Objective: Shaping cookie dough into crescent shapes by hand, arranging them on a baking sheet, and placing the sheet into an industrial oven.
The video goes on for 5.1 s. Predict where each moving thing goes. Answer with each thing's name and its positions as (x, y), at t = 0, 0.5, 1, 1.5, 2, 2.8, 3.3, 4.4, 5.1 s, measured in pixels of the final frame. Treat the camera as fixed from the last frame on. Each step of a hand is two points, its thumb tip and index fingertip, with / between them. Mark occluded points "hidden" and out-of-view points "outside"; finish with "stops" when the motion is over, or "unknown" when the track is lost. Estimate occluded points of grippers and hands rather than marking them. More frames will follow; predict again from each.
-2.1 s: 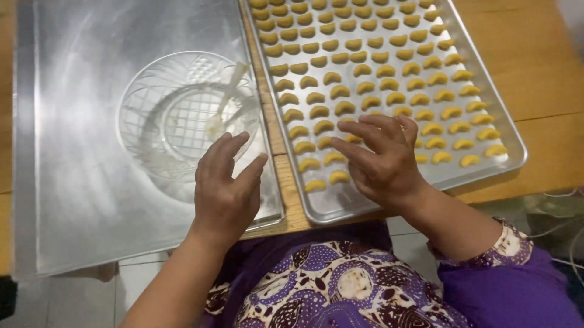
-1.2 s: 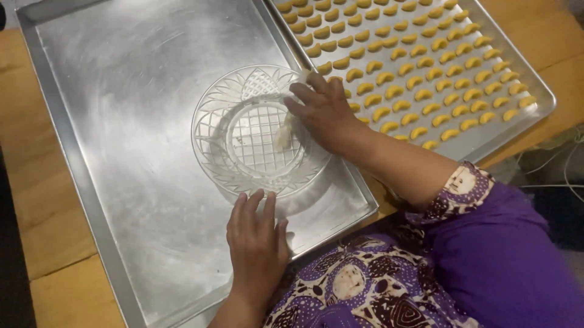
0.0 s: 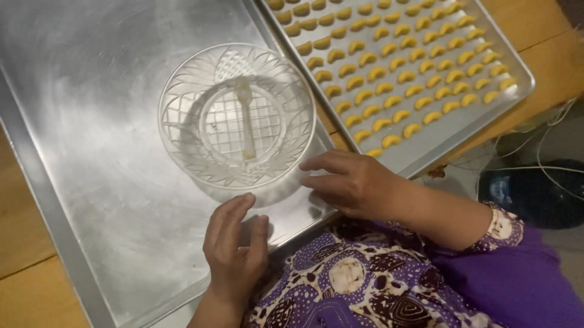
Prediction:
metal baking sheet of crescent cookies: (388, 59) (388, 59) (378, 48) (372, 32) (374, 31) (377, 34) (372, 39) (370, 24) (383, 22)
left hand: (263, 216)/(252, 199) (328, 167)/(320, 157) (363, 111)/(333, 113) (352, 104)/(336, 115) (352, 105)/(341, 112) (357, 107)/(345, 112) (351, 111)/(341, 122) (354, 96)/(343, 95) (364, 86)/(351, 92)
right hand: (311, 199)/(304, 181) (403, 125)/(405, 112) (490, 23)/(497, 16) (476, 24)/(476, 38) (481, 23)/(477, 33) (479, 23)/(485, 40) (484, 24)/(490, 43) (481, 24)/(486, 37) (482, 20)/(491, 36)

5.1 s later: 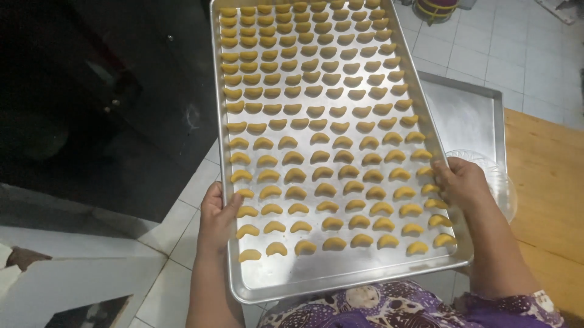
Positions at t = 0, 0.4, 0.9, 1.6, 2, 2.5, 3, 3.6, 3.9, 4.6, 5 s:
metal baking sheet of crescent cookies: (321, 128) (328, 121) (331, 128) (330, 127) (328, 132) (328, 132) (330, 139) (333, 141) (328, 131) (334, 132) (333, 134)
left hand: (241, 188)/(239, 186) (241, 196)/(238, 189) (242, 193)/(243, 181) (244, 195)/(242, 186) (246, 198)/(243, 181) (245, 199)/(243, 186) (246, 204)/(243, 194) (244, 199)/(243, 191) (242, 196)/(241, 188) (243, 189)/(241, 185) (232, 198)/(232, 199)
right hand: (436, 160)/(440, 180) (436, 160)/(443, 182) (435, 167)/(431, 178) (434, 163)/(429, 170) (433, 165)/(430, 173) (435, 163)/(428, 173) (439, 166)/(432, 171) (438, 162)/(432, 170) (436, 160)/(433, 168) (433, 156)/(431, 169) (456, 160)/(456, 169)

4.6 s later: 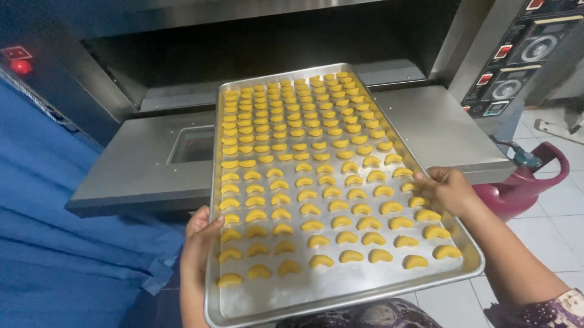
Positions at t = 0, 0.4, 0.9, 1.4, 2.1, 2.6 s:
metal baking sheet of crescent cookies: (308, 157) (307, 158) (302, 164) (286, 98) (300, 69) (299, 66)
left hand: (226, 213)/(225, 212) (214, 221)/(217, 229) (295, 313)/(296, 308) (265, 173)/(267, 179) (278, 119)/(277, 119) (278, 120)/(278, 120)
right hand: (411, 175)/(416, 190) (433, 174)/(439, 185) (387, 291)/(398, 289) (334, 167)/(334, 168) (336, 116)/(338, 119) (335, 116)/(337, 114)

